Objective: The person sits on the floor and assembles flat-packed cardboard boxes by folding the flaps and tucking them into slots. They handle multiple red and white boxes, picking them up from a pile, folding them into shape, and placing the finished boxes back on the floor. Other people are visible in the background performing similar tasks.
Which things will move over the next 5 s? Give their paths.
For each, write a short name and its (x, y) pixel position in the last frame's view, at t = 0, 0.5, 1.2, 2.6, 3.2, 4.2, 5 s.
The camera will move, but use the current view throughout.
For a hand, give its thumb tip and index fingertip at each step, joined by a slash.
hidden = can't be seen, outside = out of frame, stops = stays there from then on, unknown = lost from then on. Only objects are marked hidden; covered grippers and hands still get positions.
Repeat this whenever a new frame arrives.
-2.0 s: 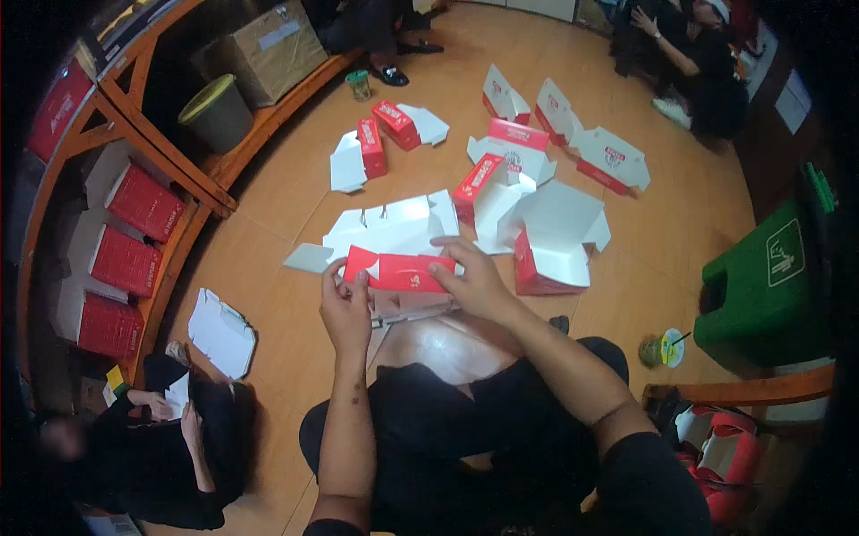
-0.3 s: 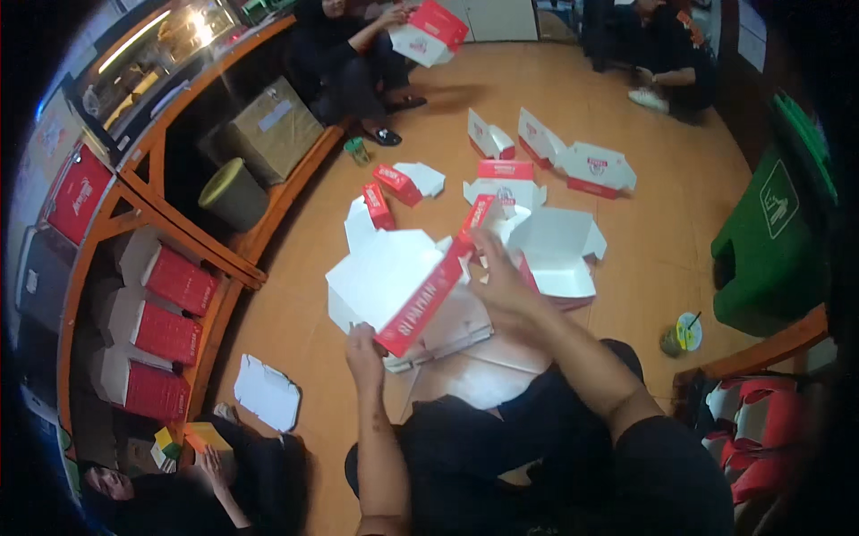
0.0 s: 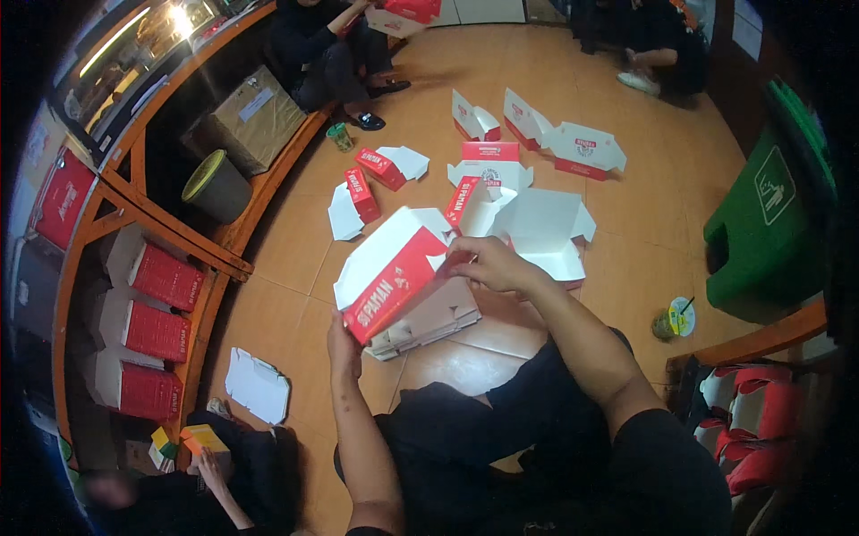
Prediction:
red and white cardboard box: (392, 275) (420, 299) (426, 299) (407, 320) (420, 320) (447, 307) (414, 173)
left hand: (337, 311)/(353, 308) (392, 325)/(394, 315) (408, 317)/(398, 310) (407, 331)/(415, 338) (414, 333)/(420, 337) (382, 313)/(395, 303) (319, 315)/(331, 305)
right hand: (454, 274)/(446, 260) (436, 304)/(442, 297) (439, 304)/(448, 304) (425, 302)/(410, 298) (421, 312)/(417, 302) (453, 269)/(445, 263) (432, 259)/(432, 240)

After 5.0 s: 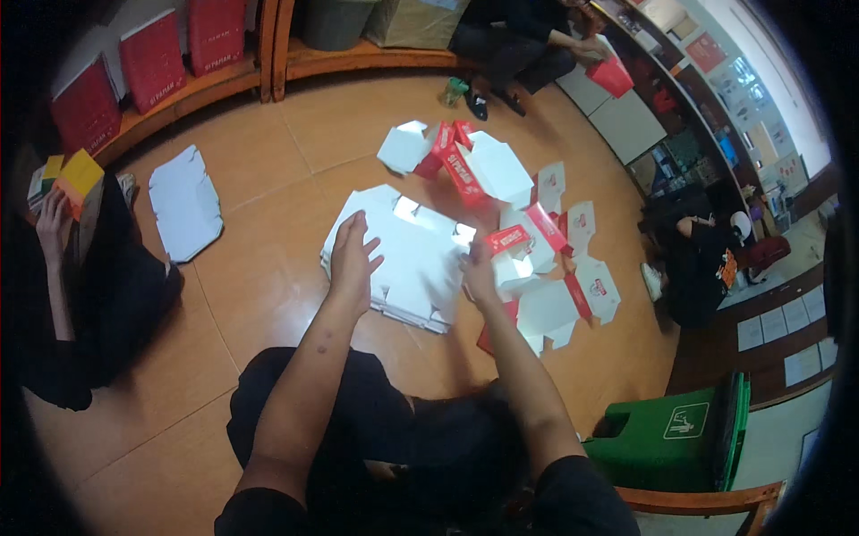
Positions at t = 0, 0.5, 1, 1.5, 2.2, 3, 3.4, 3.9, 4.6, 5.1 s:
red and white cardboard box: (403, 255) (407, 253) (387, 247) (401, 266) (418, 281) (447, 268) (464, 280) (457, 284) (454, 277) (464, 281)
left hand: (363, 217)/(363, 214) (346, 208)/(358, 205) (423, 294)/(431, 269) (408, 289)/(400, 293) (419, 299)/(412, 300) (416, 267)/(413, 239) (425, 296)/(427, 273) (425, 290)/(417, 273) (423, 289)/(423, 277) (431, 298)/(437, 287)
right hand: (461, 261)/(468, 245) (396, 309)/(393, 288) (435, 292)/(437, 286) (477, 290)/(470, 287) (447, 303)/(450, 293) (461, 296)/(457, 298) (455, 307)/(456, 304) (455, 309)/(454, 306) (445, 309)/(443, 304) (446, 305)/(447, 299)

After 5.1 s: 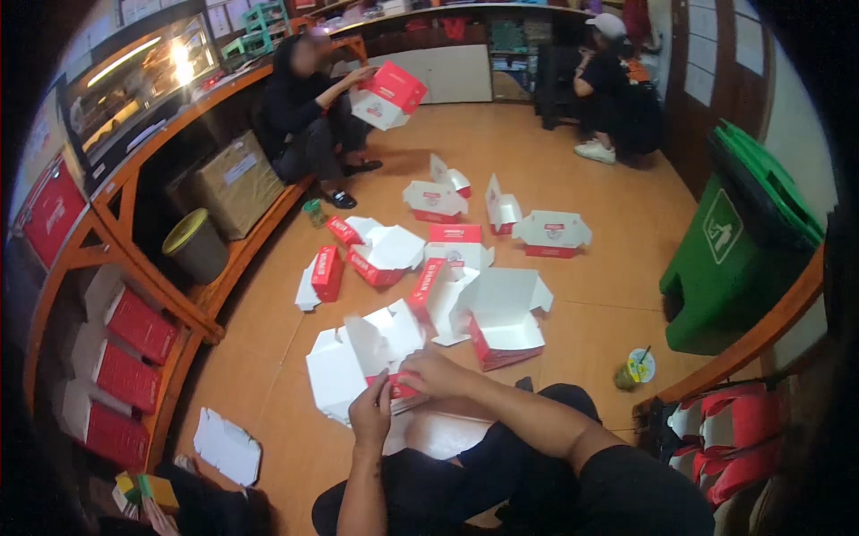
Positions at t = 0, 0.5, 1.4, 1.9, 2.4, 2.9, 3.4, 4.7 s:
red and white cardboard box: (387, 362) (371, 360) (400, 364) (401, 363) (404, 370) (389, 366) (391, 368) (400, 387)
left hand: (386, 388)/(384, 377) (315, 386)/(329, 384) (366, 380)/(366, 379) (380, 392)/(378, 392) (389, 388)/(380, 387) (380, 386)/(383, 398) (381, 390)/(385, 404) (359, 386)/(360, 374)
right hand: (401, 383)/(402, 376) (414, 355)/(417, 308) (419, 350)/(424, 349) (413, 369)/(415, 366) (406, 381)/(408, 378) (406, 359)/(397, 353) (398, 364)/(402, 356) (415, 349)/(405, 345)

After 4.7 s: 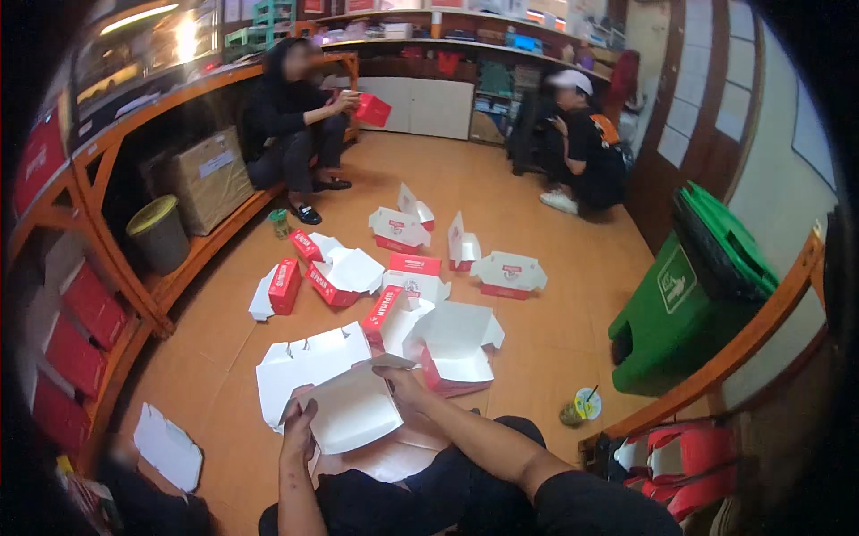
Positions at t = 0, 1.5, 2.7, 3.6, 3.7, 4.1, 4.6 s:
red and white cardboard box: (352, 406) (311, 316) stops
red and white cardboard box: (306, 366) (298, 385) (335, 406) (315, 380) (317, 385) (326, 387) (341, 364)
left hand: (314, 400)/(314, 388) (256, 389)/(263, 384) (340, 408)/(349, 412) (299, 389)/(280, 372) (295, 391)/(282, 379) (312, 394)/(307, 393) (347, 403)/(342, 385)
right hand: (373, 369)/(363, 365) (342, 411)/(338, 401) (358, 385)/(362, 377) (358, 383)/(366, 380) (358, 383)/(364, 379) (355, 400)/(355, 389) (355, 395)/(355, 389)

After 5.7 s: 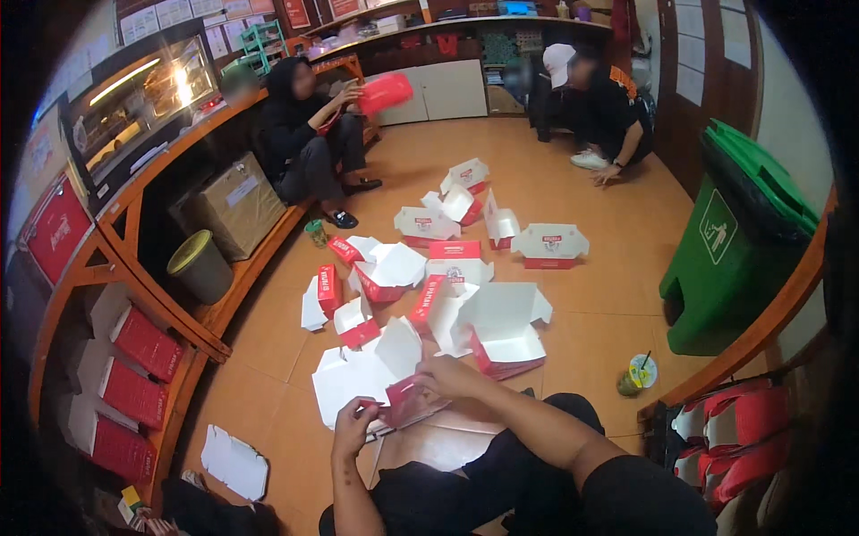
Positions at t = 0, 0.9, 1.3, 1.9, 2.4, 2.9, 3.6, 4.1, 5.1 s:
red and white cardboard box: (405, 375) (401, 385) (405, 379) (400, 395) (379, 378) (401, 396) (338, 292) stops
red and white cardboard box: (349, 379) (349, 379) (349, 379) (349, 379) (349, 379) (349, 379) (349, 379) (343, 394) (370, 397)
left hand: (377, 408)/(375, 402) (403, 409)/(401, 409) (401, 409)/(404, 420) (401, 410)/(403, 418) (343, 401)/(329, 398) (351, 394)/(358, 389) (308, 404)/(322, 393) (304, 406)/(316, 397) (381, 408)/(386, 416)
right hand: (415, 384)/(419, 383) (411, 391)/(412, 387) (418, 369)/(417, 363) (405, 397)/(403, 389) (413, 362)/(412, 364) (414, 362)/(412, 365) (399, 381)/(395, 363) (406, 421)/(391, 412) (416, 370)/(411, 365)

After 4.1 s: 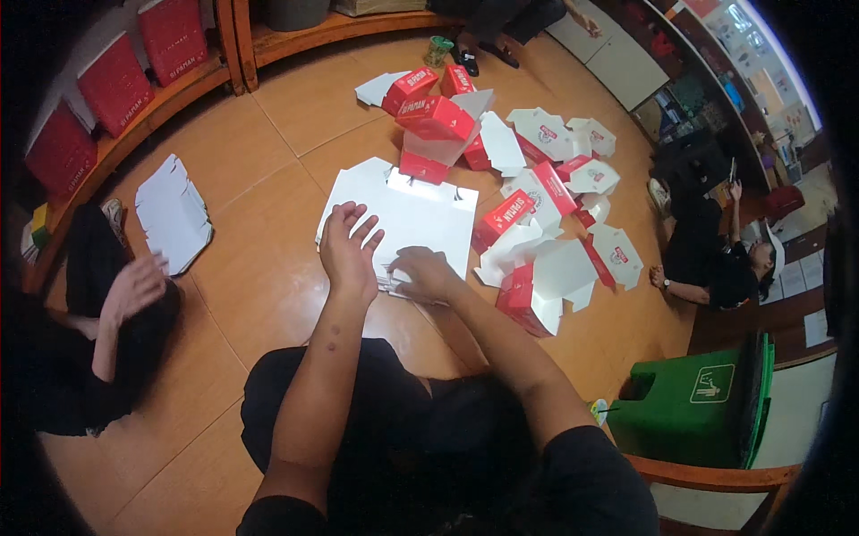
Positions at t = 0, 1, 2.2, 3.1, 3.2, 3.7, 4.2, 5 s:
red and white cardboard box: (399, 228) (453, 266) (488, 270) (492, 269) (488, 266) (498, 260) (488, 246) (518, 282)
left hand: (339, 207)/(353, 204) (405, 266)/(401, 276) (423, 264)/(428, 235) (430, 264)/(422, 245) (427, 258)/(417, 240) (425, 257)/(419, 259) (354, 211)/(366, 206) (434, 283)/(429, 282)
right hand: (403, 291)/(395, 270) (480, 262)/(472, 250) (449, 260)/(452, 251) (460, 278)/(463, 266) (456, 281)/(459, 269) (464, 276)/(477, 253) (506, 266)/(511, 247) (471, 278)/(472, 285)

